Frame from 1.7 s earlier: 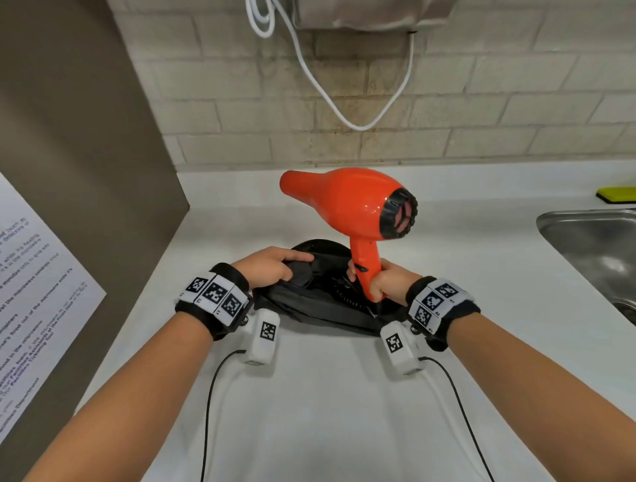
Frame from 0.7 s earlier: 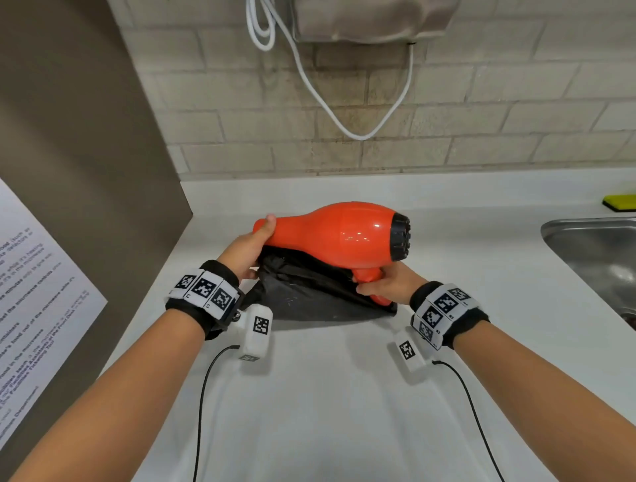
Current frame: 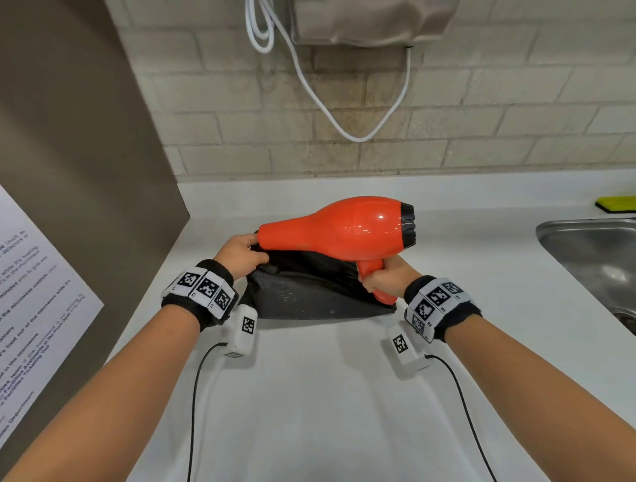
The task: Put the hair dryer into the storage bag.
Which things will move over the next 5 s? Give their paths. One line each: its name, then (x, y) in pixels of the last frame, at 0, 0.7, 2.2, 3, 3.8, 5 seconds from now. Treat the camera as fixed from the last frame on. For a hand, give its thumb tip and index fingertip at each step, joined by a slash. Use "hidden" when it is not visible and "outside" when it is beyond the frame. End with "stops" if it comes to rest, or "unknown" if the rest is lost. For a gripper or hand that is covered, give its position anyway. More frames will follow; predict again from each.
orange hair dryer: (348, 231) (343, 237) (360, 227) (292, 218) hidden hidden
black storage bag: (313, 288) (314, 278) (343, 277) (342, 259) (343, 260) (330, 278)
left hand: (267, 258)/(275, 241) (259, 226)/(287, 207) (355, 262)/(366, 171) (302, 249)/(286, 188) (284, 215)/(291, 199) (316, 221)/(313, 217)
right hand: (369, 288)/(366, 278) (366, 290)/(370, 282) (357, 262)/(354, 272) (419, 209)/(422, 202) (434, 195)/(430, 181) (332, 221)/(327, 235)

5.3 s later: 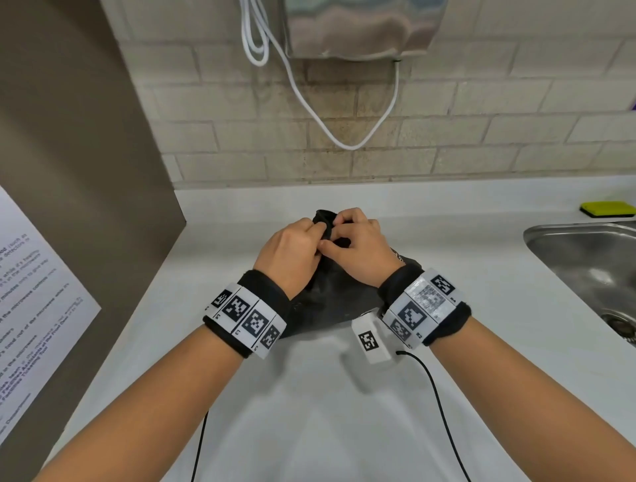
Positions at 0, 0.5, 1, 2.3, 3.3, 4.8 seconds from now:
black storage bag: (330, 286) (326, 289) (323, 279) (344, 280) (309, 253) (238, 251)
left hand: (314, 243)/(321, 229) (322, 246)/(329, 217) (275, 236)/(288, 226) (282, 257)/(308, 270) (217, 228)/(230, 201) (211, 233)/(201, 208)
right hand: (315, 240)/(325, 248) (322, 246)/(321, 249) (371, 219)/(370, 228) (428, 239)/(429, 238) (404, 192)/(411, 194) (276, 234)/(274, 219)

